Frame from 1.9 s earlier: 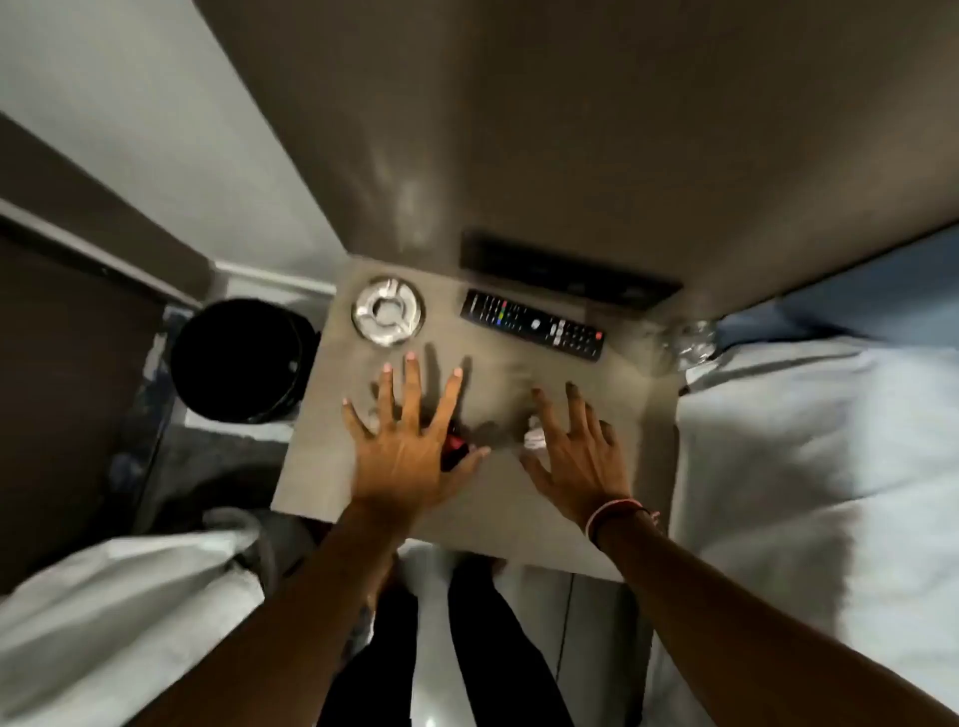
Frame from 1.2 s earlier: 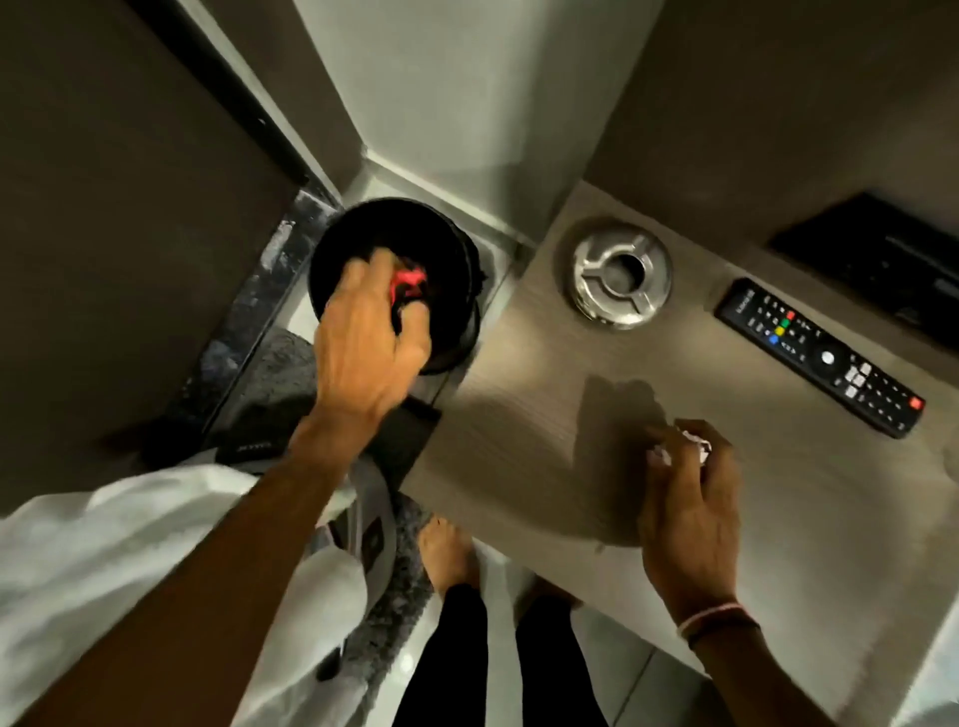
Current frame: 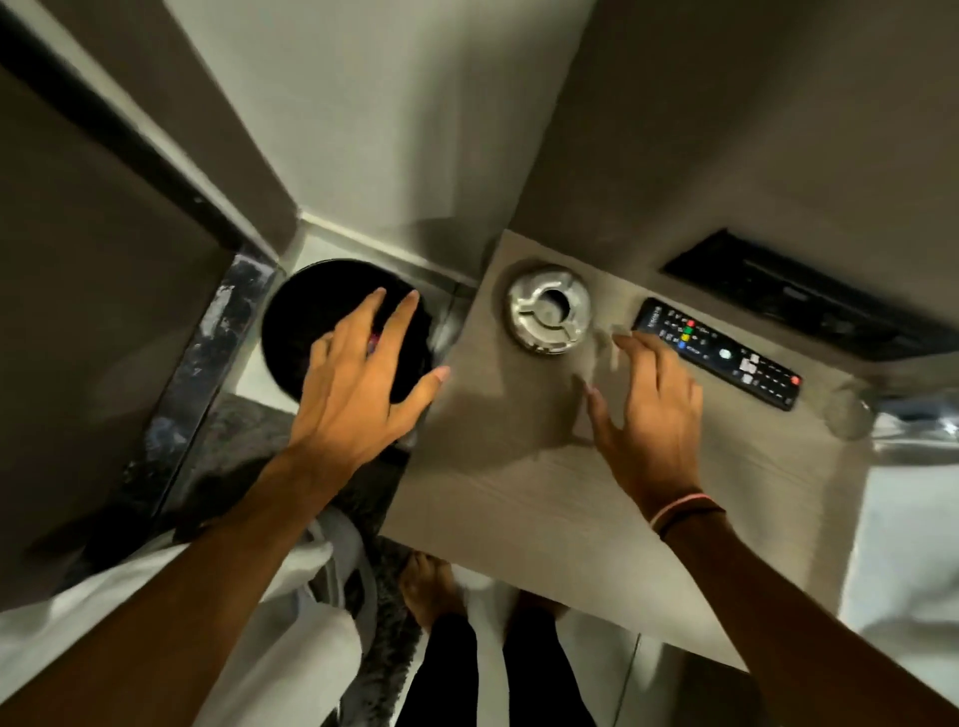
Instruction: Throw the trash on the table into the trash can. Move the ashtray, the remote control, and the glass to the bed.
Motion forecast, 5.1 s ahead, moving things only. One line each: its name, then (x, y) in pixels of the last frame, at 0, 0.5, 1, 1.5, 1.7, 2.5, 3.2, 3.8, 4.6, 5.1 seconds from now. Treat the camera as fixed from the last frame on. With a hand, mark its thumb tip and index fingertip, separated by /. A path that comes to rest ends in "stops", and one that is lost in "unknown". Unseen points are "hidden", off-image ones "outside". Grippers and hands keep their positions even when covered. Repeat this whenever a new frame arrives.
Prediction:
round steel ashtray: (548, 310) (548, 310) (566, 307) (603, 395) (917, 451) outside hidden hidden outside hidden
black remote control: (718, 352) (718, 352) (724, 353) (691, 502) (877, 604) outside hidden hidden hidden hidden
clear drinking glass: (884, 415) (884, 415) (884, 415) (884, 415) (884, 415) (884, 415) (884, 415) outside outside hidden
left hand: (440, 366)/(407, 302) (602, 354)/(603, 254) (582, 357)/(599, 277) (621, 467)/(637, 369) (907, 535)/outside outside (950, 538)/outside outside outside outside
right hand: (589, 386)/(625, 342) (708, 383)/(756, 332) (713, 385)/(738, 325) (691, 505)/(721, 478) (894, 609)/(890, 603) outside outside outside outside outside/(703, 602)

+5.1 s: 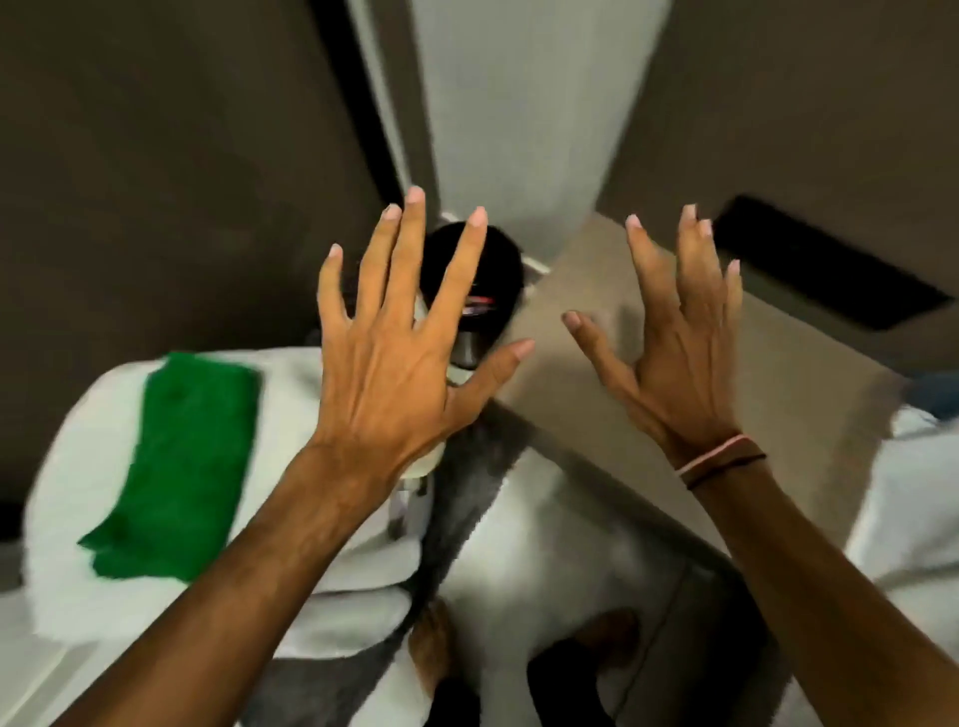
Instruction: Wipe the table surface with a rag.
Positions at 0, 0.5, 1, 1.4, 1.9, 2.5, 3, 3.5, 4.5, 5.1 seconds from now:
green rag: (180, 468) (84, 510) (238, 407) (706, 466) (762, 500) (823, 340) (660, 462) (713, 273) (581, 336) (574, 273)
left hand: (519, 331)/(468, 218) (123, 546)/(63, 509) (197, 453)/(187, 426) (645, 440)/(642, 380) (720, 542)/(731, 489) (767, 371)/(780, 337) (613, 501)/(620, 459) (663, 301)/(672, 271) (534, 369)/(535, 340) (535, 317)/(528, 301)
right hand: (573, 313)/(638, 230) (152, 441)/(182, 369) (347, 397)/(366, 357) (714, 486)/(767, 469) (749, 549)/(780, 518) (798, 377)/(827, 358) (639, 513)/(675, 495) (685, 299)/(713, 285) (559, 365)/(583, 347) (561, 306)/(569, 285)

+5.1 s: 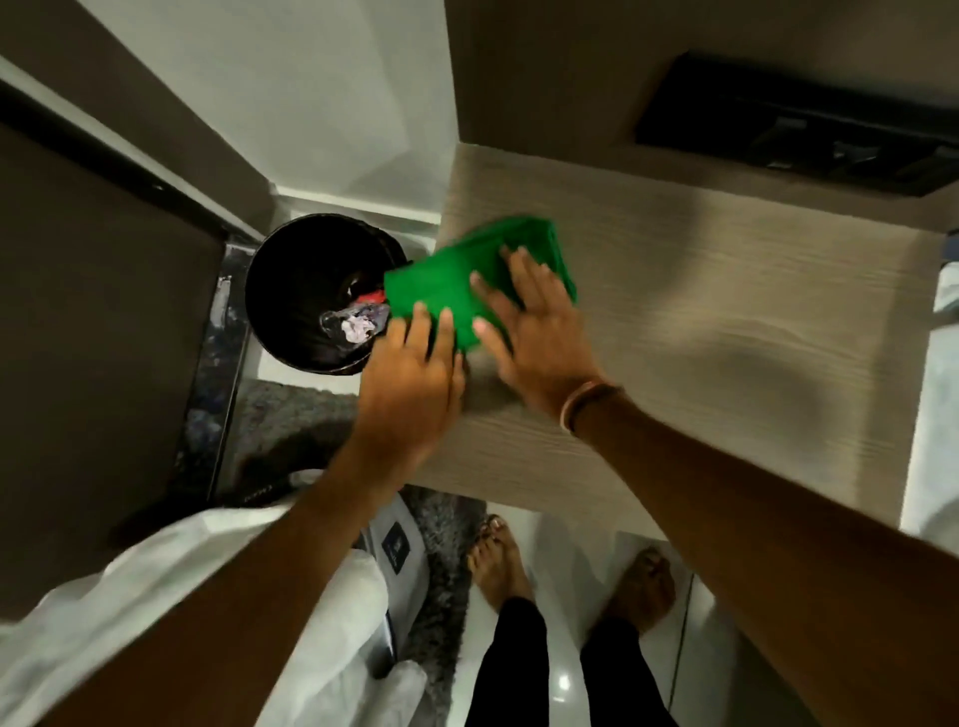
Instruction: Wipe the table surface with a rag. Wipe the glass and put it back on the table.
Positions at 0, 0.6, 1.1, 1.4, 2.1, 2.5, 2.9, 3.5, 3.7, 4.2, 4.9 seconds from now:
clear drinking glass: hidden hidden outside outside outside (818, 375) (754, 418) (782, 404) (766, 372) (746, 376) (753, 365)
green rag: (479, 285) (485, 349) (670, 365) (670, 365) (670, 365) (500, 339) (499, 324) outside outside outside outside
left hand: (450, 358)/(433, 326) (512, 381)/(480, 374) outside outside (829, 364)/(839, 292) (478, 392)/(512, 297) (478, 353)/(502, 307) (769, 394)/(913, 319) (734, 467)/(880, 430) (747, 455)/(890, 437) (805, 353)/outside
right hand: (482, 323)/(482, 278) (503, 294)/(497, 281) outside outside outside (899, 349)/(794, 307) (812, 389)/(701, 360) (837, 362)/(798, 341) (832, 354)/(742, 336) (797, 354)/(725, 330) (825, 311)/(764, 286)

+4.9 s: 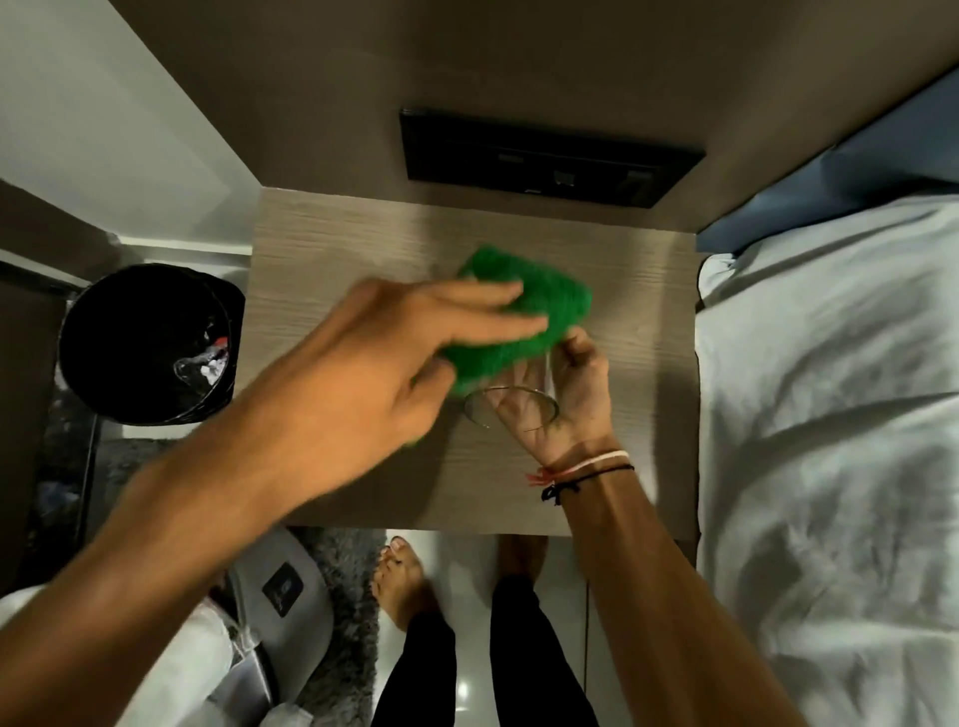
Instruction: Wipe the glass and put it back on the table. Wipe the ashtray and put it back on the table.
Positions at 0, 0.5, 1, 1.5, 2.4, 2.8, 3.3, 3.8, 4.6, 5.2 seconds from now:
round steel ashtray: outside outside outside outside outside outside outside (921, 529) (462, 313) (445, 297)
clear drinking glass: (514, 367) (542, 346) (596, 334) (706, 247) (691, 247) stops
green rag: (506, 318) (547, 378) (582, 385) (598, 370) hidden hidden outside (896, 450) (370, 227) (294, 419)
left hand: (443, 361)/(551, 314) (473, 423)/(584, 408) (496, 417)/(612, 414) (502, 410)/(605, 378) outside outside outside (609, 459)/(759, 417) (388, 322)/(474, 229) (269, 485)/(367, 401)
right hand: (545, 316)/(501, 299) (576, 325)/(506, 306) (648, 310)/(576, 313) (683, 226)/(757, 218) outside outside outside (778, 314)/(684, 279) (493, 255)/(420, 241) (477, 255)/(435, 276)

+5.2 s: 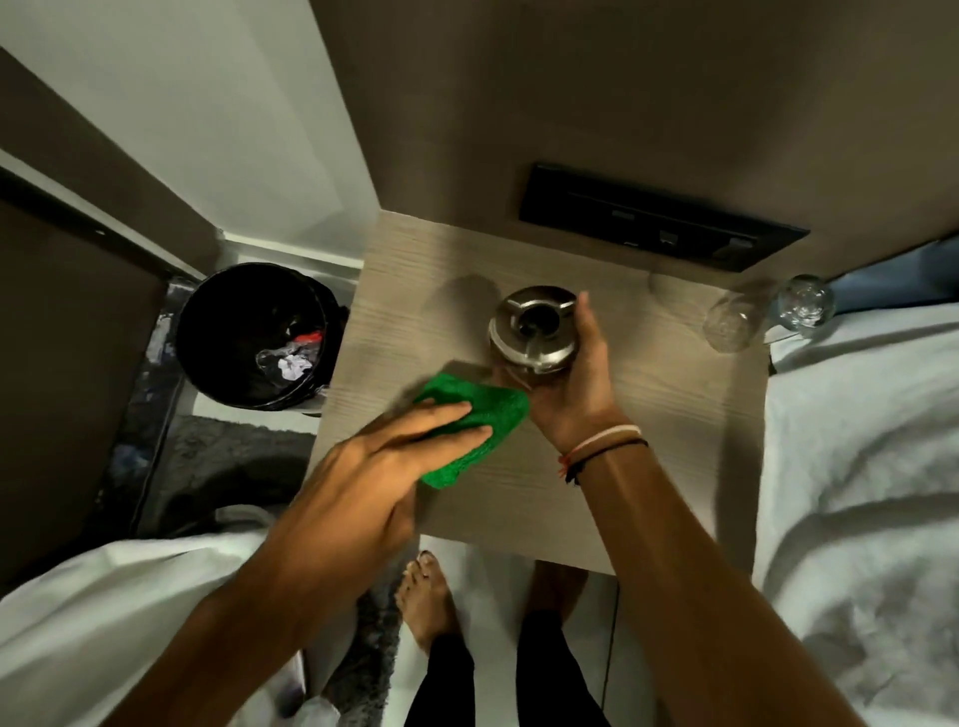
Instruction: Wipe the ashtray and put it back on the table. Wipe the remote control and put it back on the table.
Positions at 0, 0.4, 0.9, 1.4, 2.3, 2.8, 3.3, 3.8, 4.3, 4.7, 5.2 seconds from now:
round steel ashtray: (535, 330) (425, 268) (431, 262) stops
black remote control: outside outside outside outside outside (876, 590) (615, 395) (607, 399) (610, 367) (597, 307) (589, 303)
green rag: (468, 426) (376, 394) (407, 376) outside outside outside (608, 407) (628, 307) (583, 426) (525, 463) (496, 421)
left hand: (390, 480)/(489, 417) (322, 470)/(394, 389) (339, 460)/(434, 375) outside outside unknown
right hand: (581, 297)/(530, 310) (437, 245)/(447, 271) (488, 276)/(505, 280) outside outside unknown

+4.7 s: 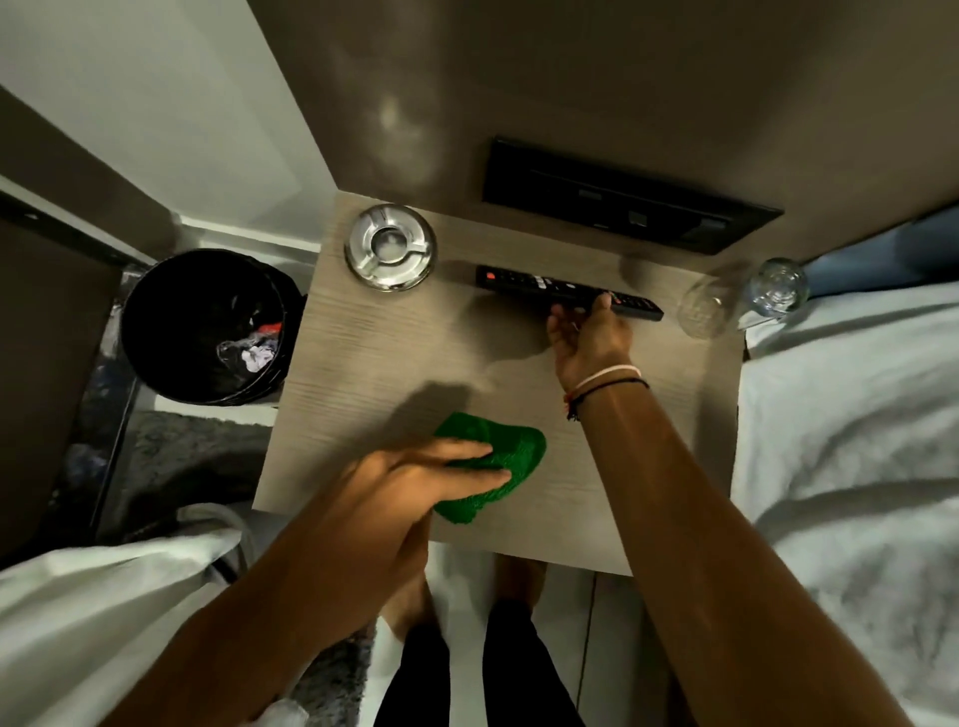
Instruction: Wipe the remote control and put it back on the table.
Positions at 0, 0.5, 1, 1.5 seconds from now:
green rag: (484, 463) (449, 420) (128, 500) hidden
left hand: (408, 506)/(509, 463) (382, 485)/(477, 406) (257, 704)/outside unknown
right hand: (597, 296)/(579, 295) (586, 330)/(585, 330) (165, 421)/(142, 370) unknown

